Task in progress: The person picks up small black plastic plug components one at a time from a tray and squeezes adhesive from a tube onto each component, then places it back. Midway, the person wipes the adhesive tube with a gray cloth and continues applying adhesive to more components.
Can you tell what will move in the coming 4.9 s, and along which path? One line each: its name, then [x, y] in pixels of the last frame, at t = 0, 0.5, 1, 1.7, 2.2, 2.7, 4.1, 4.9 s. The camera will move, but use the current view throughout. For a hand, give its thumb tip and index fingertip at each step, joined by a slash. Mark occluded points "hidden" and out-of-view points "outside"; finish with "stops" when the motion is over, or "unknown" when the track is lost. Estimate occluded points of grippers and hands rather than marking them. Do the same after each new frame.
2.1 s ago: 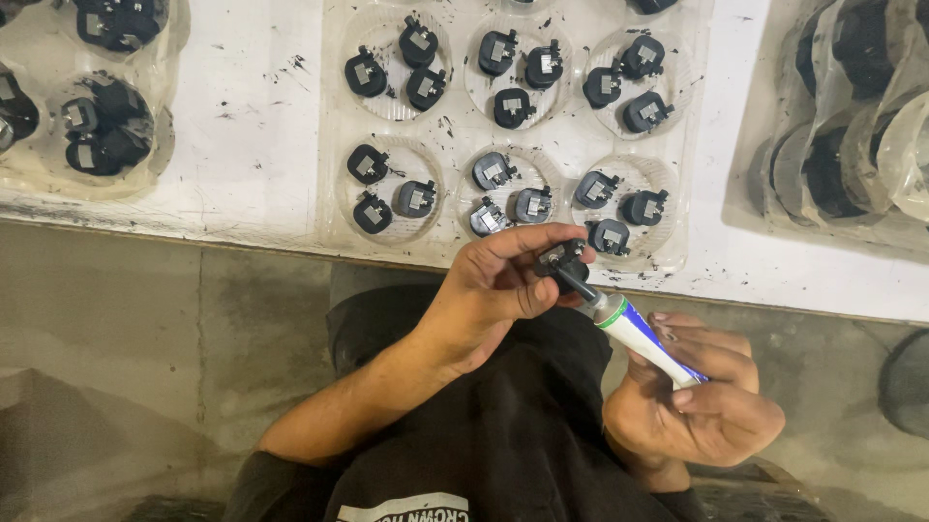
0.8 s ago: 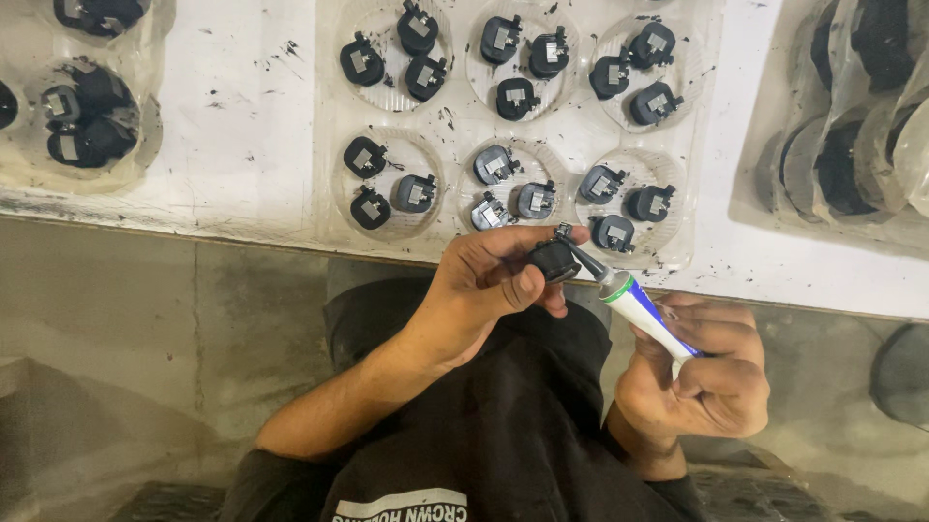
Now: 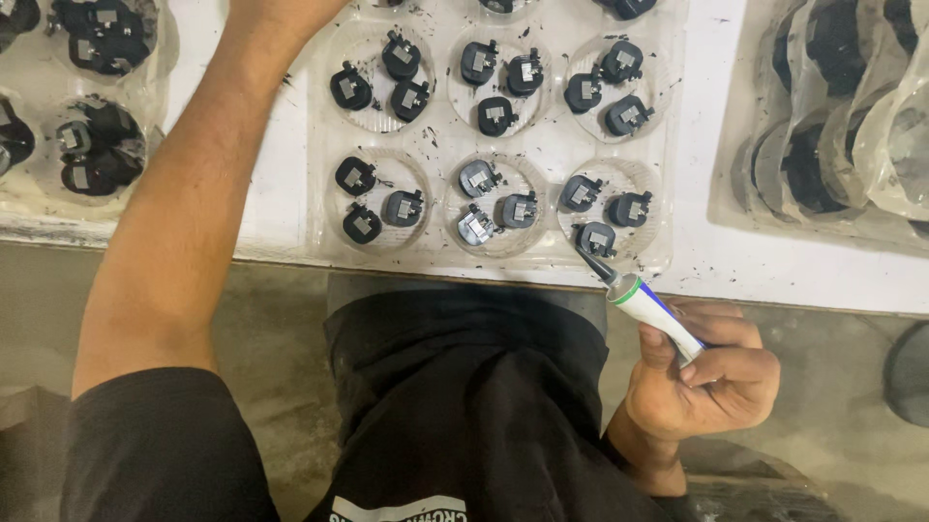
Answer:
white and blue adhesive tube: [649, 309] [703, 207] [686, 198] [692, 84] [144, 151] outside outside outside
right hand: [655, 320]/[699, 360] [704, 222]/[732, 256] [692, 208]/[712, 240] [702, 103]/[767, 119] [173, 167]/[214, 136] outside outside outside

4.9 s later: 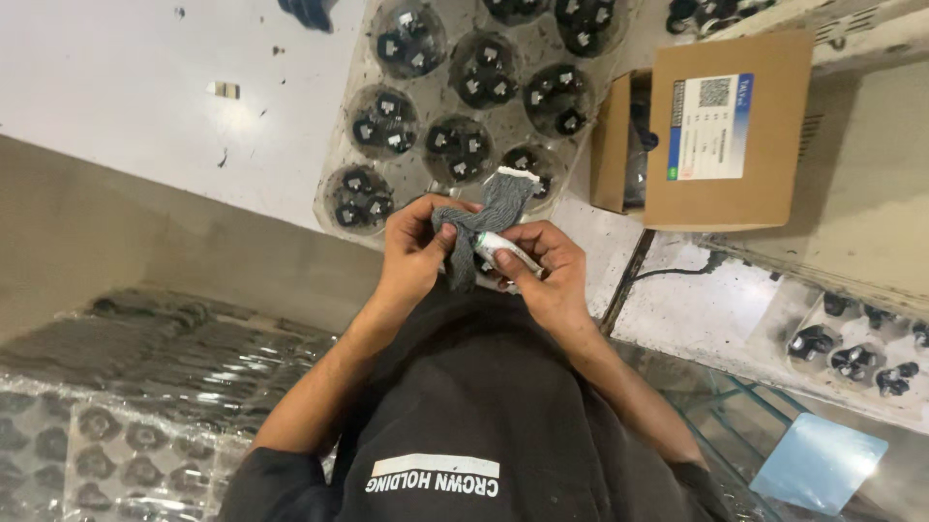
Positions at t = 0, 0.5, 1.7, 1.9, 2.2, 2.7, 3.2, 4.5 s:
white and blue adhesive tube: [501, 251] [461, 242] [369, 192] [372, 190] [373, 203] [367, 198] [382, 218] [376, 211]
gray knit cloth glove: [479, 220] [431, 211] [348, 130] [348, 129] [348, 135] [347, 140] [354, 150] [347, 138]
left hand: [458, 225]/[465, 214] [403, 217]/[407, 211] [335, 117]/[344, 115] [334, 111]/[346, 112] [336, 116]/[346, 118] [336, 118]/[348, 123] [342, 127]/[355, 129] [331, 125]/[343, 124]
right hand: [501, 252]/[504, 239] [480, 257]/[478, 232] [369, 207]/[365, 211] [373, 200]/[361, 212] [363, 228]/[364, 231] [359, 205]/[350, 227] [402, 196]/[386, 220] [383, 203]/[378, 225]

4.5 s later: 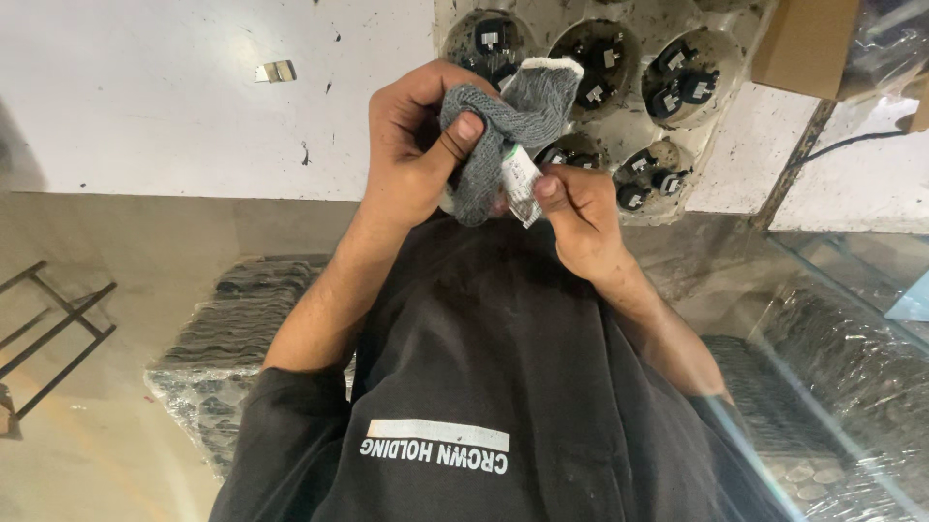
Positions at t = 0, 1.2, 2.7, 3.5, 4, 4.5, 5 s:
white and blue adhesive tube: [521, 183] [500, 201] [496, 272] [520, 251] [510, 253] [529, 229] [529, 167]
gray knit cloth glove: [502, 123] [472, 134] [479, 210] [504, 191] [498, 162] [490, 145] [476, 129]
left hand: [482, 115]/[489, 104] [427, 122]/[451, 121] [395, 245]/[441, 215] [434, 217]/[458, 194] [439, 146]/[463, 155] [429, 149]/[455, 143] [461, 188]/[445, 152]
right hand: [535, 177]/[521, 195] [528, 254]/[526, 212] [495, 309]/[537, 307] [508, 272]/[550, 276] [500, 322]/[506, 301] [542, 308]/[560, 242] [554, 191]/[558, 173]

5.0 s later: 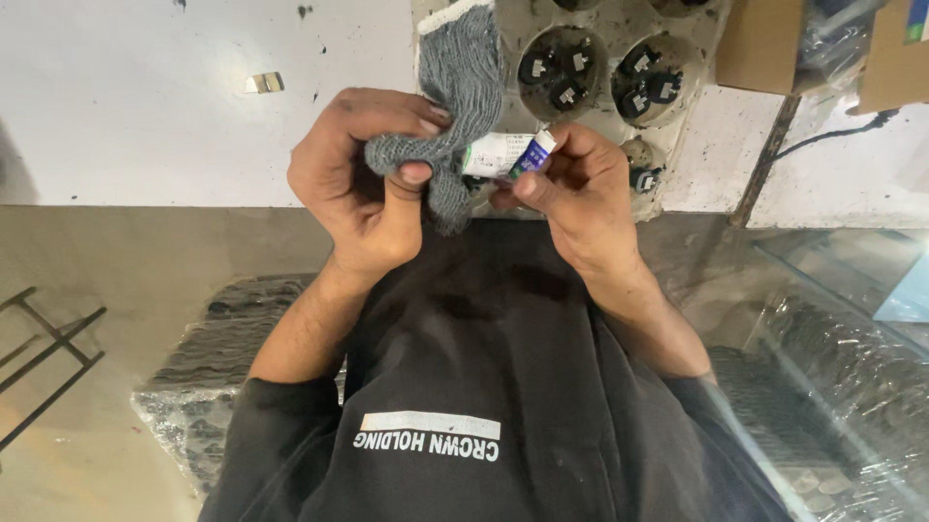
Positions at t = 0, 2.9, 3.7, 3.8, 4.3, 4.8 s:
white and blue adhesive tube: [502, 155] [697, 149] [769, 229] [759, 228] [719, 228] [718, 238]
gray knit cloth glove: [450, 116] outside stops
black plastic plug component: hidden outside [640, 136] [626, 134] [600, 141] [601, 148]
left hand: [431, 155]/[418, 127] outside [618, 157]/[642, 96] [606, 157]/[629, 95] [583, 168]/[595, 103] [594, 178]/[596, 112]
right hand: [526, 176]/[530, 161] [729, 157]/[732, 133] [823, 261]/[866, 265] [800, 266]/[847, 270] [727, 245]/[790, 263] [731, 260]/[787, 279]

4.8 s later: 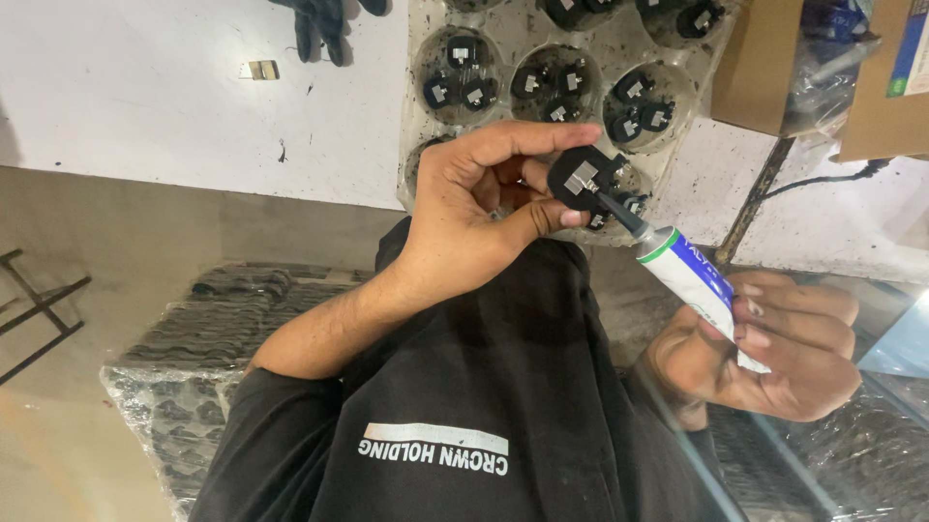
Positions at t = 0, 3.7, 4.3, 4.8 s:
white and blue adhesive tube: [691, 278] [794, 198] [688, 247] [627, 236]
black plastic plug component: hidden hidden [571, 158] [531, 153]
right hand: [700, 302]/[755, 327] [828, 225]/[833, 197] [704, 275]/[748, 283] [643, 255]/[682, 271]

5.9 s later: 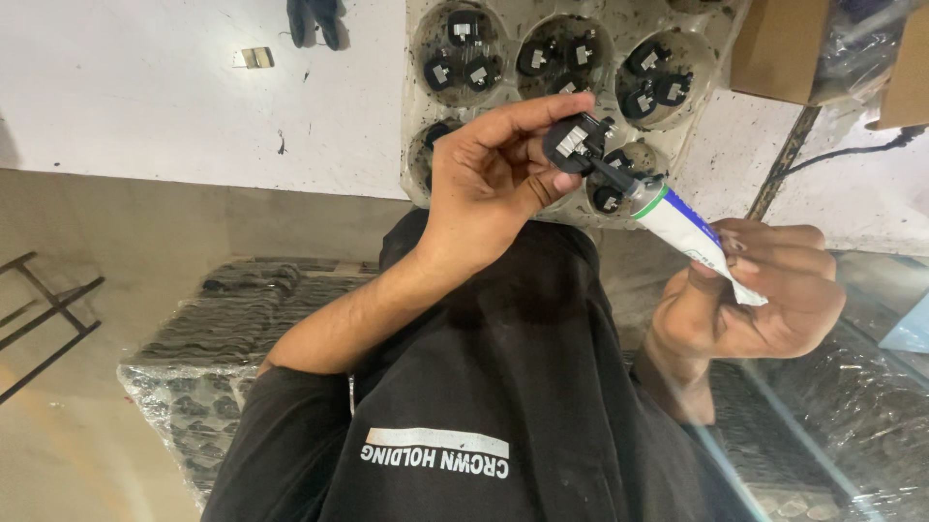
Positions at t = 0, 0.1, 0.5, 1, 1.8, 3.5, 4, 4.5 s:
white and blue adhesive tube: [682, 229] [685, 228] [707, 230] [708, 212] [804, 191] [793, 161] [746, 146] [674, 195]
black plastic plug component: [575, 144] [582, 144] [610, 166] [610, 155] hidden hidden hidden hidden
black plastic plug component: hidden hidden hidden hidden hidden hidden [566, 5] [554, 107]
left hand: [572, 178]/[576, 104] [578, 178]/[585, 115] [587, 193]/[606, 137] [587, 178]/[605, 127] outside unknown
right hand: [704, 240]/[746, 263] [718, 246]/[762, 265] [740, 251]/[779, 270] [734, 239]/[778, 250] [828, 215]/[870, 232] [825, 181]/[827, 160] [764, 188]/[803, 182] [722, 216]/[759, 223]

